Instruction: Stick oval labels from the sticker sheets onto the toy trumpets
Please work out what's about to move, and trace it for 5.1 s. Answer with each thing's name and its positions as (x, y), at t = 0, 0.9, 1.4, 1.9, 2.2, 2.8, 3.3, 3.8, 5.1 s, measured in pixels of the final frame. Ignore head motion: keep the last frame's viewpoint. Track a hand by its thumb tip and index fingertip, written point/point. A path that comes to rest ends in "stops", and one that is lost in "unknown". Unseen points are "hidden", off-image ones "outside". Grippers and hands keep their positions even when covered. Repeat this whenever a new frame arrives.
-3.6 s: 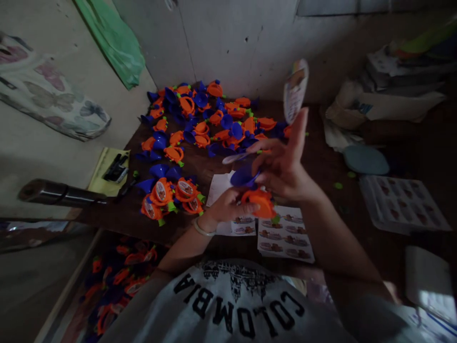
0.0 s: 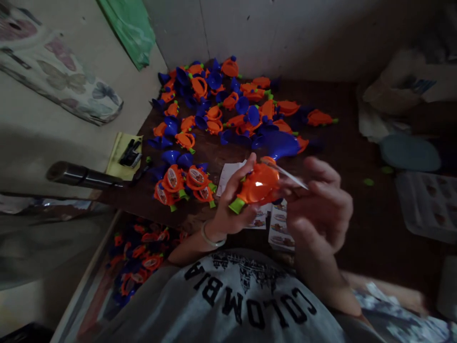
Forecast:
orange and blue toy trumpet: (262, 178) (271, 183) (270, 181) (265, 184) (181, 159) (177, 165) stops
white sticker sheet with few labels: (257, 218) (257, 218) (257, 218) (257, 218) (257, 218) (248, 212) (245, 213) (255, 209) (259, 206)
oval printed label: (287, 175) (269, 194) (268, 193) (267, 193) (228, 181) (179, 165) stops
oval printed label: hidden hidden hidden hidden (259, 227) (259, 227) (259, 227) (259, 227) (271, 224)
oval printed label: hidden hidden hidden hidden (254, 215) (254, 215) (254, 215) (261, 218) (304, 180)
left hand: (264, 207)/(255, 166) (264, 209)/(266, 174) (266, 203)/(269, 176) (259, 206)/(260, 179) (195, 184)/(190, 167) (240, 207)/(244, 193) (245, 194)/(250, 183) (246, 181)/(254, 176) (251, 170)/(251, 166)
right hand: (285, 217)/(302, 192) (280, 187)/(285, 185) (278, 183)/(278, 182) (273, 179)/(316, 147) (284, 192)/(294, 184) (261, 221)/(265, 211) (262, 219)/(267, 203) (268, 220)/(273, 201) (283, 221)/(317, 197)

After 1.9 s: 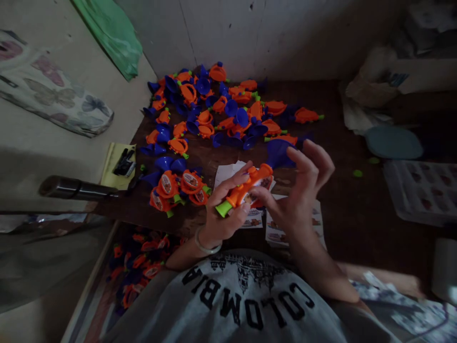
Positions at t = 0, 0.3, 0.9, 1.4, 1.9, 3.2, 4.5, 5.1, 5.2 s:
orange and blue toy trumpet: (251, 183) (171, 165) (170, 172) stops
orange and blue toy trumpet: (287, 140) (287, 140) (287, 140) (287, 140) (287, 140) (287, 140) (287, 140) (283, 187) (273, 206)
white sticker sheet with few labels: (252, 218) (252, 218) (241, 212) (241, 213) (248, 209) (251, 205) (247, 191) (227, 176) (227, 176)
oval printed label: (256, 191) (219, 182) (172, 171) stops
oval printed label: hidden (251, 225) (251, 225) (251, 225) (251, 225) (262, 222) hidden (274, 124) (244, 148)
oval printed label: hidden (249, 214) (249, 214) (249, 214) (256, 216) (290, 176) (345, 115) (343, 70) (290, 101)
left hand: (249, 204)/(247, 178) (187, 188)/(180, 172) (235, 208)/(238, 194) (241, 195)/(244, 184) (239, 181)/(246, 176) (241, 170)/(241, 166) (257, 186)/(258, 179) (266, 193)/(270, 182) (275, 207)/(279, 199)
right hand: (260, 177)/(295, 144) (275, 189)/(284, 181) (257, 220)/(261, 210) (258, 218)/(263, 201) (263, 218)/(266, 199) (276, 218)/(303, 191) (297, 137)/(318, 109) (283, 152)/(316, 92) (269, 171)/(307, 105)

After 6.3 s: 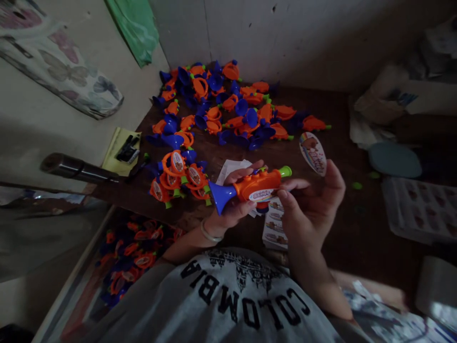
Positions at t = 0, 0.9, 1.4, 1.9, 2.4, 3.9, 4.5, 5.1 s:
orange and blue toy trumpet: (253, 186) (253, 187) (251, 187) (292, 168) (258, 183) (240, 181) (149, 182) hidden
bunch of labelled toy trumpets: (179, 182) (179, 182) (179, 182) (179, 182) (179, 182) (179, 182) (184, 185) (118, 273)
oval printed label: (261, 195) (263, 193) (261, 194) (283, 172) hidden hidden hidden hidden
oval printed label: (313, 153) (315, 155) (312, 151) (375, 145) (266, 201) (241, 191) (145, 182) hidden
left hand: (257, 205)/(252, 175) (259, 202)/(254, 181) (258, 203)/(254, 183) (262, 197)/(258, 172) (256, 205)/(249, 167) (231, 196)/(224, 172) (131, 172)/(144, 172) unknown
right hand: (276, 192)/(326, 160) (274, 192)/(326, 166) (276, 183)/(339, 161) (285, 181)/(360, 166) (278, 194)/(281, 189) (258, 179)/(298, 148) (181, 177)/(194, 158) (118, 269)/(120, 236)

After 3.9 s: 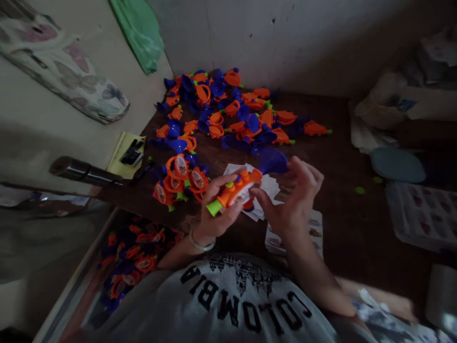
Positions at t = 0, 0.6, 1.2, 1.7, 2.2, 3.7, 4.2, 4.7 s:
orange and blue toy trumpet: (243, 185) (151, 185) hidden hidden hidden hidden hidden hidden
bunch of labelled toy trumpets: (181, 185) (186, 188) (119, 276) hidden hidden hidden hidden hidden
stack of white backing sheets: (263, 191) (263, 191) (263, 191) (263, 191) (253, 196) (238, 184) stops
white sheet of oval stickers: (303, 232) (303, 232) (303, 232) (303, 232) (303, 232) (302, 243) (280, 205) (280, 220)
oval printed label: (243, 194) (149, 185) hidden hidden hidden hidden hidden hidden
left hand: (234, 200)/(227, 176) (136, 175)/(148, 174) unknown
right hand: (260, 183)/(299, 153) (184, 180)/(197, 161) (120, 271)/(123, 239) (234, 232)/(228, 212) (261, 192)/(268, 168) (329, 264)/(318, 254) (288, 222)/(302, 201) (298, 218)/(290, 216)

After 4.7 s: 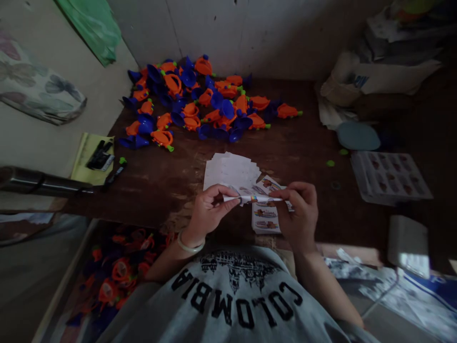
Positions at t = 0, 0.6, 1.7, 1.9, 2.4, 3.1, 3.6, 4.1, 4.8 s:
orange and blue toy trumpet: (161, 138) (161, 138) (161, 138) (161, 138) (166, 138) (224, 187) (222, 188) (221, 185) (222, 183)
white sheet of oval stickers: (256, 194) (241, 194) (239, 185) (238, 206) stops
oval printed label: hidden hidden hidden hidden hidden (252, 149) (237, 195) (232, 189) (231, 185)
oval printed label: hidden (221, 247) (219, 232) (236, 220) (260, 166) (310, 142) (290, 141) (279, 145) (278, 145)
left hand: (240, 197)/(236, 197) (220, 182)/(224, 190) (233, 177)/(235, 172) (199, 154)/(194, 143) (175, 138)/(170, 139) (215, 196)/(225, 172) (231, 208)/(217, 186) (234, 207)/(217, 186) (229, 195)/(219, 182)
right hand: (277, 195)/(270, 193) (248, 248)/(235, 255) (238, 240)/(226, 245) (246, 228)/(236, 229) (243, 206)/(263, 179) (249, 179)/(296, 166) (242, 187)/(300, 160) (236, 187)/(285, 161) (235, 185)/(283, 160)

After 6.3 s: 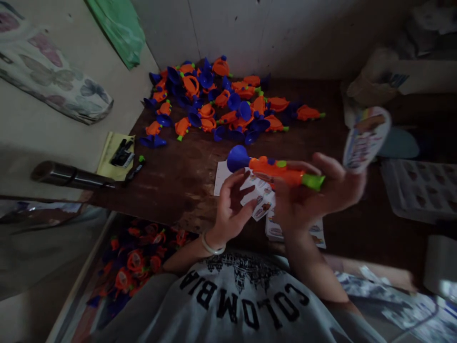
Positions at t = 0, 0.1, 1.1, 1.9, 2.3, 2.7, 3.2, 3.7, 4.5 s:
orange and blue toy trumpet: (275, 171) (250, 180) (252, 182) (250, 180) (198, 175) (210, 173) stops
white sheet of oval stickers: (258, 196) (258, 196) (258, 196) (258, 196) (258, 196) (259, 192) (248, 184) (249, 178) (243, 176)
oval printed label: (366, 139) (291, 155) (253, 191) (251, 187) (198, 174) (208, 173) stops
right hand: (268, 181)/(322, 163) (249, 198)/(279, 179) (264, 187)/(272, 187) (253, 182)/(295, 156) (268, 185)/(282, 163) (279, 187)/(284, 173) (273, 187)/(281, 174) (256, 207)/(251, 209) (268, 203)/(267, 201)

